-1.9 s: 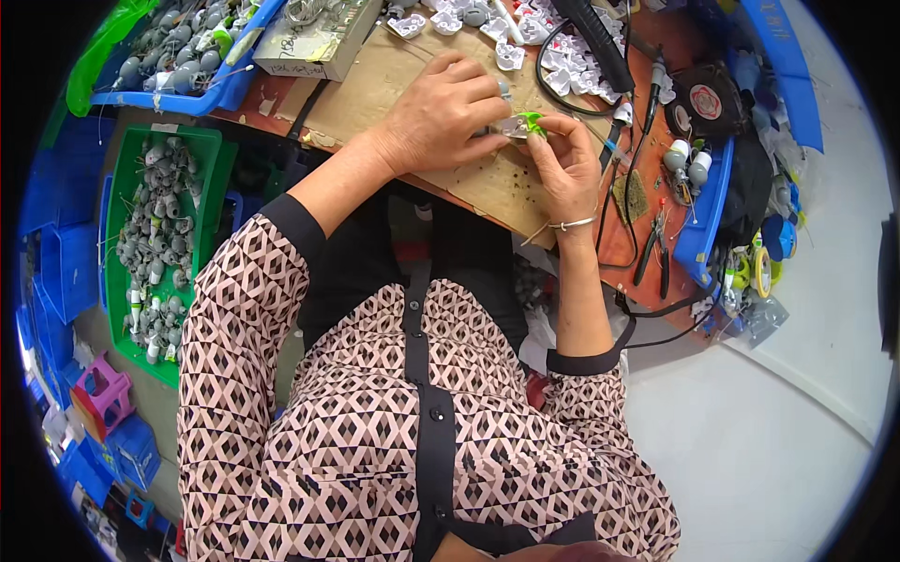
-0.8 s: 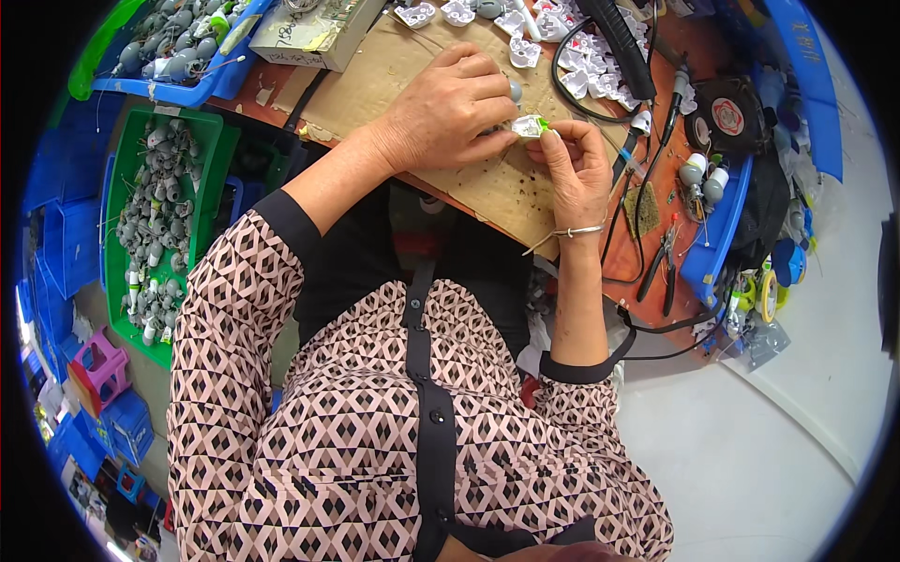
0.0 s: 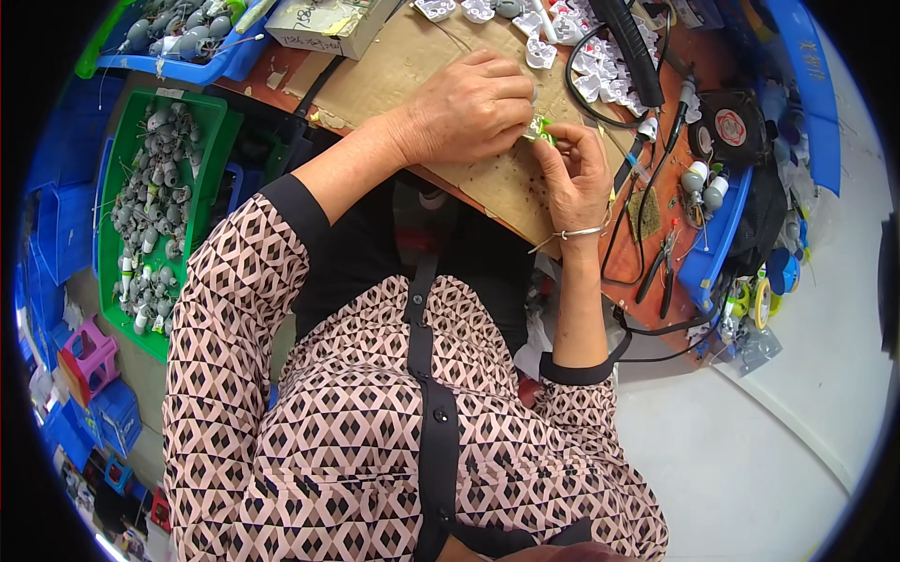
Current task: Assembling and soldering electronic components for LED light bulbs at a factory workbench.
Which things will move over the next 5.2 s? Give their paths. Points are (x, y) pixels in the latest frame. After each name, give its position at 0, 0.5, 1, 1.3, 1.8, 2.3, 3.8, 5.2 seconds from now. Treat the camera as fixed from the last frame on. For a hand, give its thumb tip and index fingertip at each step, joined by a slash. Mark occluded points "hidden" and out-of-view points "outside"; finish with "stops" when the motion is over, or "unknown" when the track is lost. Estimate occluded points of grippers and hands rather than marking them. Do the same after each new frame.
white and green plastic shell: (539, 129) (537, 135) (537, 137) (536, 139) (544, 141) (539, 134) (582, 135) (613, 140)
small white tube: (544, 20) (544, 20) (544, 20) (544, 20) (544, 20) (544, 20) outside (598, 71)
left hand: (522, 129)/(524, 119) (523, 131)/(525, 122) (523, 132)/(527, 123) (525, 135)/(529, 126) (536, 150)/(553, 126) (529, 141)/(532, 125) (566, 144)/(581, 126) (604, 154)/(613, 138)
right hand: (541, 143)/(553, 133) (553, 140)/(554, 137) (553, 140)/(553, 137) (552, 143)/(555, 140) (561, 135)/(566, 137) (628, 136)/(630, 133) outside (663, 54)/(661, 50)

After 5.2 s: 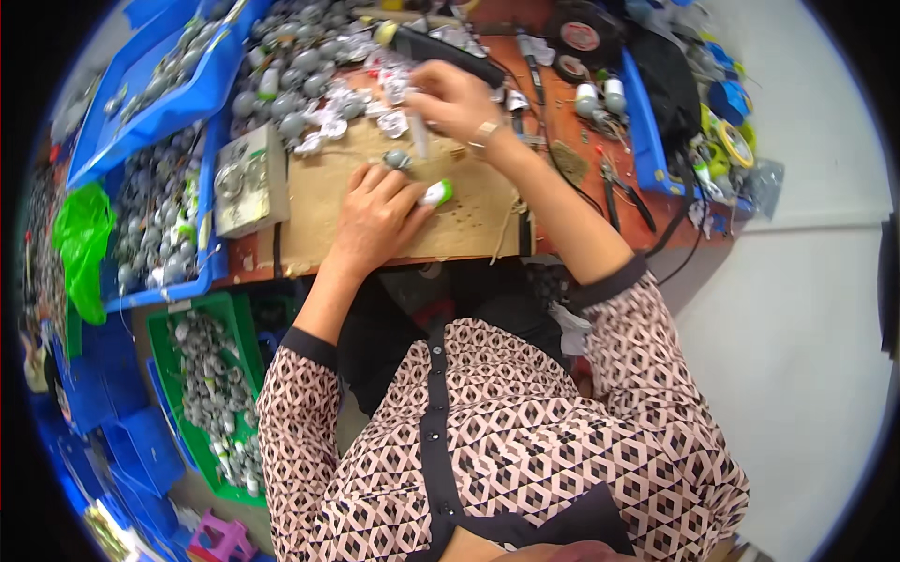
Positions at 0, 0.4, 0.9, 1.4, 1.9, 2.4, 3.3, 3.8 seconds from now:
white and green plastic shell: (437, 192) (470, 176) (438, 177) (422, 183) (423, 171) (437, 142) (454, 133) (415, 135)
small white tube: (418, 131) (385, 109) (352, 89) stops
left hand: (440, 207)/(435, 192) (465, 191)/(463, 175) (431, 195)/(430, 179) (417, 199)/(415, 185) (420, 187)/(418, 172) (435, 160)/(430, 143) (453, 151)/(451, 135) (412, 155)/(410, 134)
right hand: (412, 95)/(418, 85) (406, 64)/(414, 51) (612, 186)/(609, 175) (513, 218)/(514, 212) (704, 33)/(702, 36) outside outside outside

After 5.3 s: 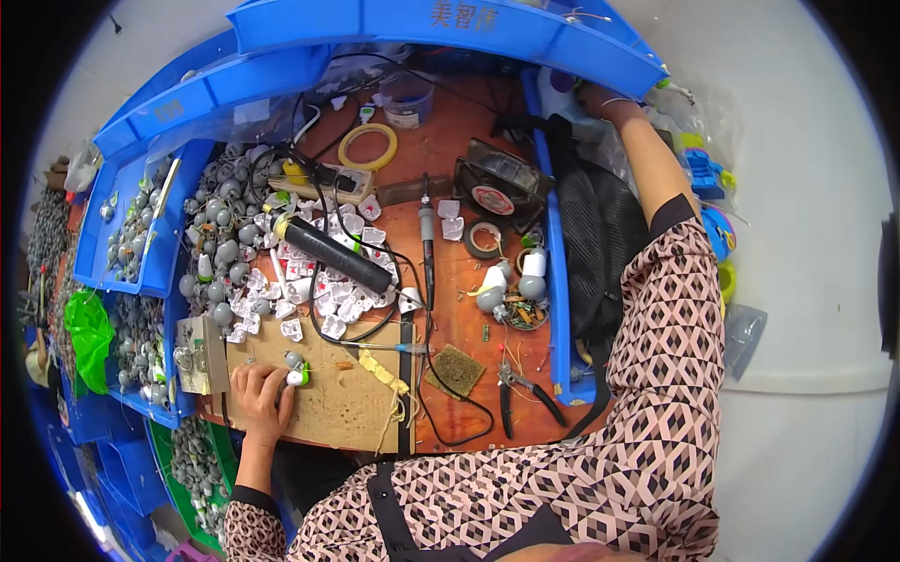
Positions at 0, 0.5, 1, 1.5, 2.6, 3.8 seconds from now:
white and green plastic shell: (298, 377) (295, 376) (293, 376) (286, 388) (297, 416) (292, 414)
thin wooden stick: hidden hidden hidden (580, 123) (358, 429) (343, 383)
right hand: (586, 83)/(580, 76) (583, 97)/(581, 95) (574, 84)/(575, 78) (618, 152)/(620, 151) (376, 435)/(375, 429) (340, 393)/(349, 388)

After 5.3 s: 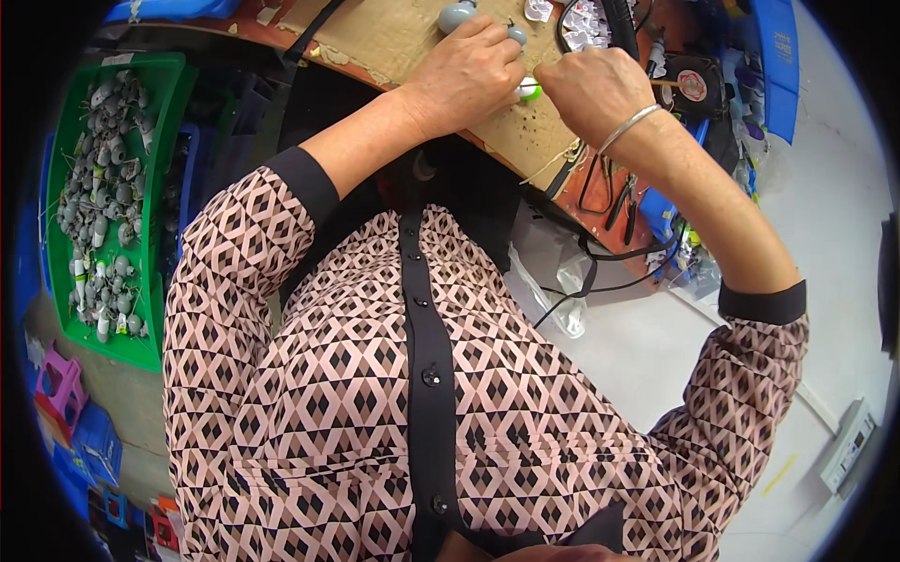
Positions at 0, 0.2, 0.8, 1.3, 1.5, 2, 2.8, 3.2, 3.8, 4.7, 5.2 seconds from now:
white and green plastic shell: (527, 89) (520, 91) (514, 111) (531, 137) (532, 139) (531, 142) (538, 126) (534, 106) (560, 90) (577, 78) (564, 86)
thin wooden stick: (658, 81) (650, 72) (636, 83) (647, 128) (645, 133) (646, 128) (646, 105) (646, 95) (635, 90) (613, 80) (591, 80)
grey and white bulb assembly with red dot: (457, 17) (450, 21) (454, 43) (493, 64) (495, 67) (498, 67) hidden hidden hidden hidden hidden
left hand: (510, 91)/(513, 74) (513, 88)/(503, 73) (526, 106)/(519, 83) (519, 121)/(522, 122) (520, 124)/(523, 125) (523, 127)/(527, 121) (527, 92)/(548, 90) (521, 66)/(549, 63) (541, 71)/(554, 59) (575, 82)/(568, 69) (560, 79)/(553, 73)
right hand: (565, 90)/(569, 93) (552, 88)/(559, 91) (548, 106)/(553, 108) (569, 137)/(571, 139) (570, 142)/(571, 143) (571, 147)/(571, 147) (569, 132)/(565, 133) (571, 123)/(572, 122) (562, 108)/(576, 78) (589, 87)/(577, 74) (581, 86)/(555, 76)

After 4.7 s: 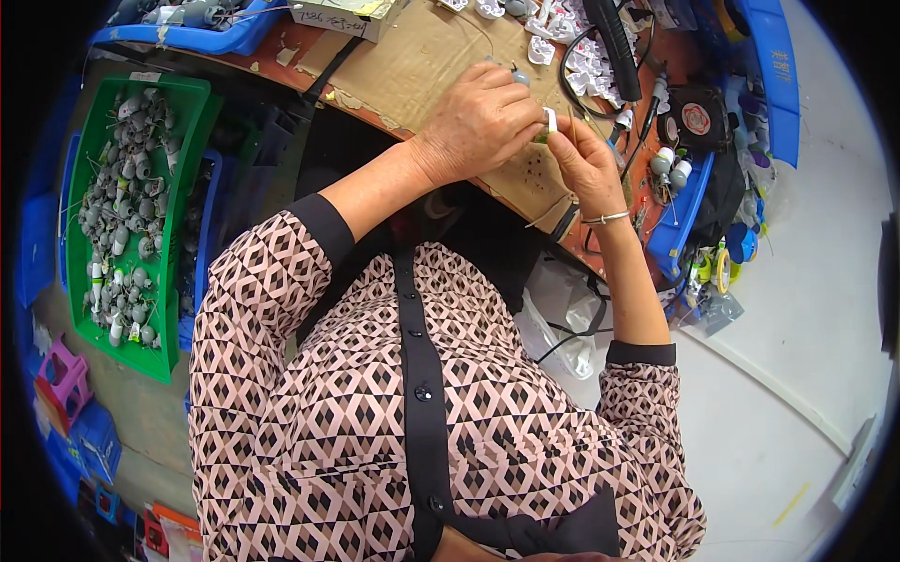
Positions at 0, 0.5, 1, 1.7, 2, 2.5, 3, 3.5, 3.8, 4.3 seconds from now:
thin wooden stick: (574, 124) (556, 126) (557, 137) (668, 166) (670, 164) (670, 158) (661, 135) (651, 128) (643, 114) (688, 143)
grey and white bulb assembly with red dot: hidden hidden (468, 72) (473, 62) (474, 61) (467, 55) (467, 53) (469, 53) (454, 46) (491, 39)
left hand: (544, 129)/(538, 118) (531, 127)/(526, 122) (544, 141)/(553, 119) (537, 135)/(546, 112) (538, 129)/(548, 109) (533, 124)/(537, 108) (533, 121)/(535, 104) (535, 118)/(539, 108) (532, 116)/(531, 105) (545, 127)/(550, 102)
right hand: (555, 132)/(544, 121) (548, 131)/(526, 125) (554, 125)/(538, 153) (593, 141)/(586, 133) (595, 144)/(589, 137) (591, 136)/(579, 127) (580, 125)/(575, 122) (539, 160)/(552, 147) (626, 92)/(588, 87) (721, 168)/(629, 134)

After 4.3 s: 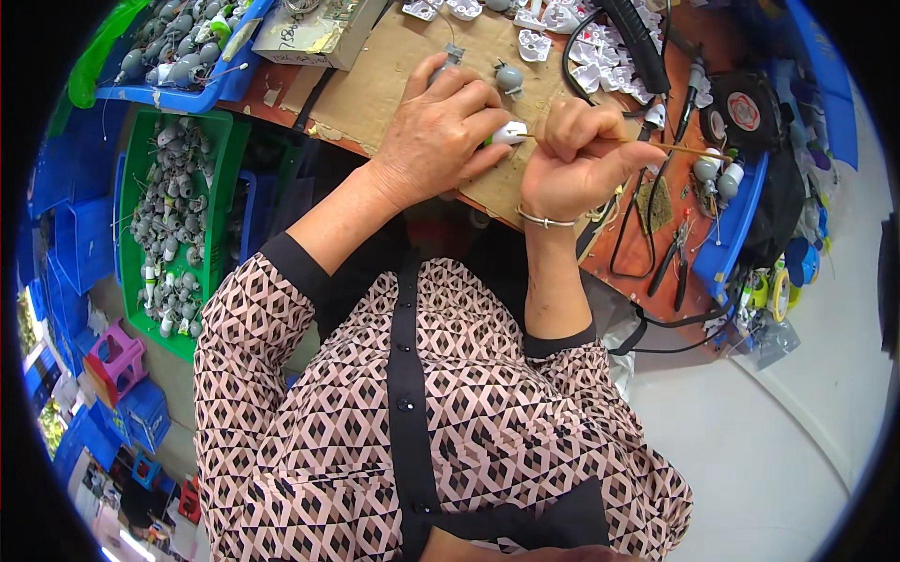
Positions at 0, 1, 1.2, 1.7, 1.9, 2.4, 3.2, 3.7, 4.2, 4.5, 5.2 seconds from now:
white and green plastic shell: (508, 133) (518, 181) (516, 192) (495, 167) (494, 166) (483, 166) (499, 170) (492, 170) hidden hidden hidden
thin wooden stick: (640, 142) (631, 219) (627, 233) (583, 196) (608, 207) (561, 164) (527, 166) (616, 164) (592, 159) (610, 176) (611, 164)
grey and white bulb assembly with red dot: (444, 67) (479, 107) (481, 118) (453, 105) (454, 102) (445, 102) (467, 107) (459, 111) (444, 114) (448, 117) (456, 113)
left hand: (505, 145)/(507, 121) (509, 195)/(516, 162) (508, 203)/(513, 173) (490, 182)/(495, 154) (491, 179)/(498, 153) (480, 175)/(483, 151) (503, 173)/(492, 158) (493, 171)/(483, 156) (472, 162)/(476, 160) (475, 167)/(478, 165) (484, 168)/(491, 164)
right hand: (677, 162)/(580, 143) (627, 230)/(567, 212) (617, 243)/(562, 221) (568, 177)/(548, 171) (594, 209)/(560, 178) (570, 199)/(562, 185) (546, 171)/(554, 169) (531, 171)/(537, 171) (519, 175)/(523, 176) (521, 177)/(528, 172) (531, 177)/(535, 177)

